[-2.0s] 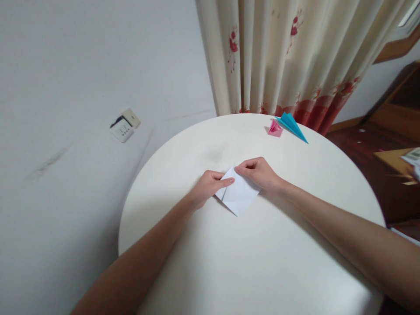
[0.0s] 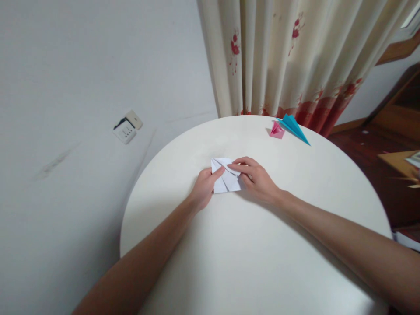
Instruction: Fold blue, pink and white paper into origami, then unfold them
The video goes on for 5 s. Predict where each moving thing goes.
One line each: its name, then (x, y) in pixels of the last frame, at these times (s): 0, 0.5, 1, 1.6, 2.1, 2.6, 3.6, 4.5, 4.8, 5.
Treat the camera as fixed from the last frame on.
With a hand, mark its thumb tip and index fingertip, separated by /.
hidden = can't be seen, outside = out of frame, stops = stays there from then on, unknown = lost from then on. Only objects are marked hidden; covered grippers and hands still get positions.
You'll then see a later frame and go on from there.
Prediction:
white origami paper: (226, 176) (228, 175) (228, 177) (229, 178) (229, 179) (229, 178) (233, 167) (229, 179) stops
left hand: (227, 167)/(231, 168) (227, 167)/(230, 169) (221, 165)/(225, 170) (224, 167)/(226, 171) (210, 158)/(219, 162) (225, 168)/(227, 173) (234, 176)/(231, 180) (218, 162)/(221, 167) (220, 163)/(226, 168) (229, 171)/(230, 171)
right hand: (244, 175)/(226, 167) (235, 168)/(236, 154) (231, 179)/(229, 178) (231, 183)/(230, 182) (232, 183)/(231, 182) (230, 184)/(230, 183) (234, 173)/(234, 175) (231, 187)/(230, 186) (231, 186)/(231, 185) (231, 180)/(232, 184)

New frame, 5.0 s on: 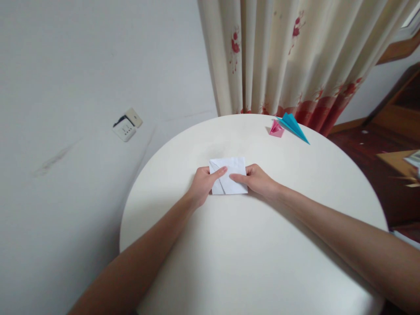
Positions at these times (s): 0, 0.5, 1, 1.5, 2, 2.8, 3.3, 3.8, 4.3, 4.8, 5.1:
white origami paper: (228, 176) (227, 171) (229, 173) (233, 165) (231, 161) (234, 163) (236, 162) (235, 164) (234, 164) (232, 169) (231, 174)
left hand: (228, 169)/(229, 169) (224, 165)/(225, 166) (212, 158)/(215, 164) (235, 180)/(225, 166) (224, 172)/(221, 161) (226, 168)/(221, 155) (226, 169)/(222, 160) (227, 166)/(226, 167) (222, 165)/(223, 165) (221, 168)/(222, 170) (220, 170)/(220, 174)
right hand: (230, 177)/(231, 182) (239, 159)/(232, 170) (231, 175)/(231, 177) (235, 166)/(234, 172) (238, 163)/(242, 144) (248, 158)/(247, 150) (251, 158)/(249, 148) (250, 157)/(247, 148) (248, 157)/(246, 152) (248, 164)/(246, 167) (249, 174)/(249, 173)

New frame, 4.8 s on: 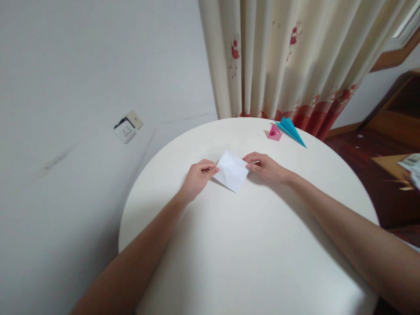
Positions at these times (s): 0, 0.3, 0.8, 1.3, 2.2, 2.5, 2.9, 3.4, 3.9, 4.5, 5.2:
white origami paper: (231, 171) (230, 175) (232, 180) (230, 181) (231, 186) (231, 191) (231, 193) (231, 194) (231, 175) (239, 170) (240, 169)
left hand: (220, 169)/(221, 171) (219, 171)/(220, 176) (220, 179)/(221, 180) (216, 184)/(218, 187) (230, 191)/(231, 171) (235, 205)/(231, 174) (235, 205)/(233, 175) (234, 206)/(236, 180) (239, 201)/(241, 179) (240, 201)/(240, 177) (221, 168)/(226, 167)
right hand: (246, 166)/(244, 169) (247, 175)/(247, 174) (247, 182)/(247, 178) (246, 178)/(247, 179) (234, 189)/(232, 166) (234, 187)/(232, 167) (235, 183)/(232, 168) (235, 182)/(229, 170) (239, 172)/(236, 162) (252, 164)/(251, 154) (254, 164)/(255, 156)

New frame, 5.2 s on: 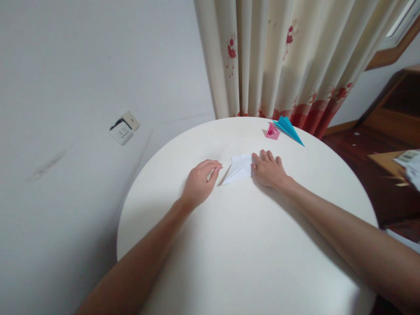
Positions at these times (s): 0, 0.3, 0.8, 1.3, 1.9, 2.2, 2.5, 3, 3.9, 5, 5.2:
white origami paper: (240, 170) (239, 173) (239, 179) (236, 178) (232, 176) (230, 172) (231, 165) (232, 177) (225, 185) stops
left hand: (221, 169)/(225, 168) (237, 193)/(238, 175) (239, 197)/(239, 177) (238, 199)/(237, 179) (227, 182)/(235, 178) (222, 170)/(227, 176) (213, 160)/(226, 166) (228, 172)/(234, 170) (215, 163)/(220, 170) (223, 167)/(226, 166) (227, 172)/(227, 168)
right hand: (254, 164)/(254, 156) (254, 164)/(255, 167) (247, 176)/(248, 168) (248, 174)/(251, 178) (256, 176)/(239, 167) (246, 176)/(235, 165) (241, 164)/(240, 169) (237, 165)/(235, 169) (238, 176)/(223, 170) (230, 179)/(237, 184) (230, 177)/(234, 184)

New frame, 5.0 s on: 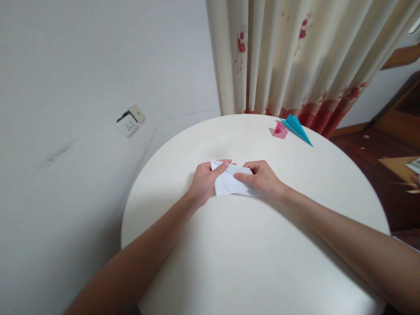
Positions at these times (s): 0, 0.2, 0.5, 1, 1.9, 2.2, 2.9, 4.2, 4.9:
white origami paper: (230, 181) (230, 181) (232, 182) (229, 178) (230, 180) (237, 166) (237, 173) (235, 187) (231, 180)
left hand: (229, 162)/(231, 162) (233, 167)/(232, 164) (236, 171)/(234, 167) (226, 159)/(228, 163) (213, 152)/(221, 157) (219, 155)/(232, 159) (220, 156)/(238, 158) (230, 162)/(234, 160) (222, 160)/(225, 159)
right hand: (235, 175)/(242, 180) (235, 173)/(239, 180) (236, 171)/(238, 180) (238, 168)/(240, 178) (236, 176)/(239, 181) (241, 164)/(242, 169) (238, 171)/(239, 174) (230, 182)/(232, 187) (231, 185)/(240, 196)

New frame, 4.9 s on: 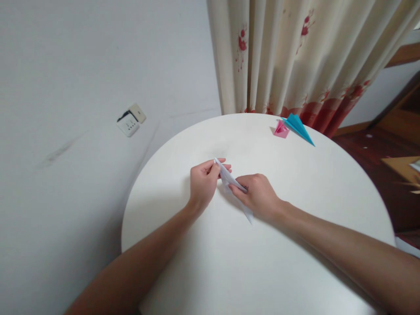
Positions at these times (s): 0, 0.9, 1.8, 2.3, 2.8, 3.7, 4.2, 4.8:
white origami paper: (232, 182) (234, 194) (233, 188) (234, 194) (241, 179) (239, 174) (240, 171) (237, 171)
left hand: (222, 162)/(226, 161) (222, 158)/(230, 161) (233, 166)/(244, 164) (231, 165)/(244, 166) (234, 166)/(241, 171) (231, 166)/(232, 181) (232, 169)/(228, 156) (226, 166)/(223, 158)
right hand: (232, 187)/(241, 198) (230, 191)/(232, 197) (234, 174)/(236, 191) (229, 190)/(232, 197) (236, 173)/(236, 180) (236, 174)/(236, 168) (246, 162)/(242, 159) (250, 161)/(250, 152)

